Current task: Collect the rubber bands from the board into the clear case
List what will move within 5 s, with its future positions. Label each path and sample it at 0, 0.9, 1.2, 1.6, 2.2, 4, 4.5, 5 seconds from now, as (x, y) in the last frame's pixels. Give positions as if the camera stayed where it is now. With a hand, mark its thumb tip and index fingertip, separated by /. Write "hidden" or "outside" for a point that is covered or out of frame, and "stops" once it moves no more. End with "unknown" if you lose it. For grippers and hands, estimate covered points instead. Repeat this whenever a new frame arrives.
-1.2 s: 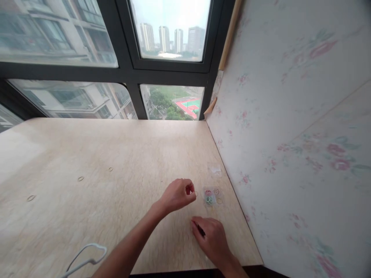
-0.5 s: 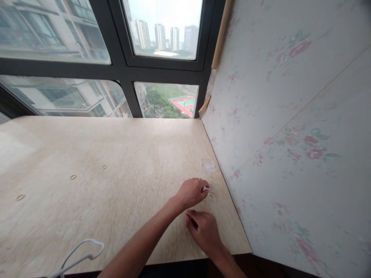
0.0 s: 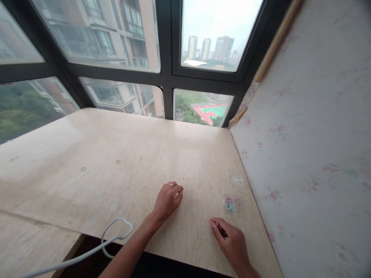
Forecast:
small rubber band: (141, 158) (141, 159) (143, 163) (152, 164) (231, 198) hidden hidden hidden
yellow rubber band: (118, 161) (118, 161) (118, 161) (118, 161) (118, 161) (118, 161) (117, 164) (132, 162)
left hand: (181, 191)/(183, 192) (172, 197)/(172, 199) (172, 197)/(173, 198) (170, 196)/(173, 197) (170, 192)/(172, 194) (113, 162)/(116, 162) (116, 165)/(114, 166) (132, 163)/(128, 164)
right hand: (213, 223)/(210, 222) (142, 159)/(143, 160) (146, 163)/(145, 164) (152, 166)/(154, 165) (229, 190)/(232, 195) unknown

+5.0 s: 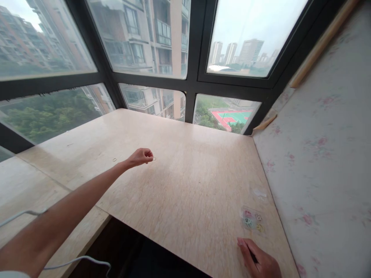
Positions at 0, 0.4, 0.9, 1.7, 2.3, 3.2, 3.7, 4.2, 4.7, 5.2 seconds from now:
yellow rubber band: (154, 158) (189, 166) (248, 202) hidden hidden hidden hidden hidden hidden hidden
yellow rubber band: (115, 160) (115, 160) (115, 160) (115, 160) (115, 160) (114, 161) (123, 162) (141, 164) (171, 174) (194, 188)
left hand: (154, 159)/(151, 160) (190, 167)/(188, 165) (247, 200)/(245, 202) (221, 194)/(222, 193) (157, 189)/(160, 184) unknown

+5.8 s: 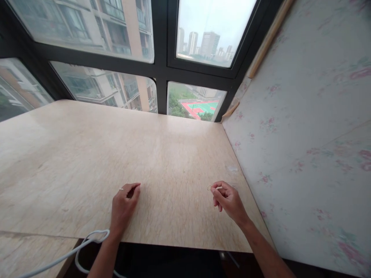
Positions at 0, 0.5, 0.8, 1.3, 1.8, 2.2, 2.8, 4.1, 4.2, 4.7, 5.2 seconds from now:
yellow rubber band: (210, 189) (237, 197) (244, 196) (241, 194) hidden hidden hidden hidden hidden hidden hidden
clear plastic case lid: (231, 168) (231, 168) (231, 168) (231, 168) (231, 168) (231, 167) (231, 161) (242, 196) (244, 197) (238, 189) (235, 189)
left hand: (139, 187)/(140, 185) (140, 188)/(140, 186) (140, 188)/(140, 185) (140, 188)/(139, 185) (141, 189)/(140, 186) (141, 188)/(140, 186) (141, 189)/(141, 187) (236, 210)/(234, 189) (238, 209)/(236, 190) (237, 198)/(232, 179) (232, 198)/(228, 180)
right hand: (212, 188)/(213, 191) (239, 200)/(238, 202) (246, 198)/(244, 200) (243, 194)/(242, 197) (242, 196)/(238, 194) (229, 175)/(228, 159) (232, 166)/(229, 154) (252, 185)/(230, 189) (254, 186)/(231, 188) (239, 197)/(244, 179) (238, 196)/(240, 180)

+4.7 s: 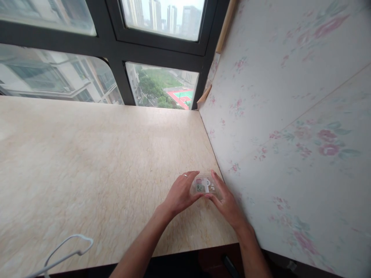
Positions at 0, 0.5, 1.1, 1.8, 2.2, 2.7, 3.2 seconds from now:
clear plastic case lid: (205, 185) (204, 184) (204, 183) (202, 185) (202, 186) (201, 187) (198, 191)
left hand: (204, 194)/(200, 173) (202, 194)/(198, 174) (199, 194)/(197, 176) (198, 194)/(197, 177) (197, 195)/(197, 178) (198, 197)/(194, 175) (152, 203)/(154, 191)
right hand: (207, 193)/(212, 172) (207, 191)/(211, 173) (208, 190)/(210, 172) (207, 193)/(207, 175) (208, 193)/(205, 175) (207, 195)/(206, 175) (166, 226)/(167, 226)

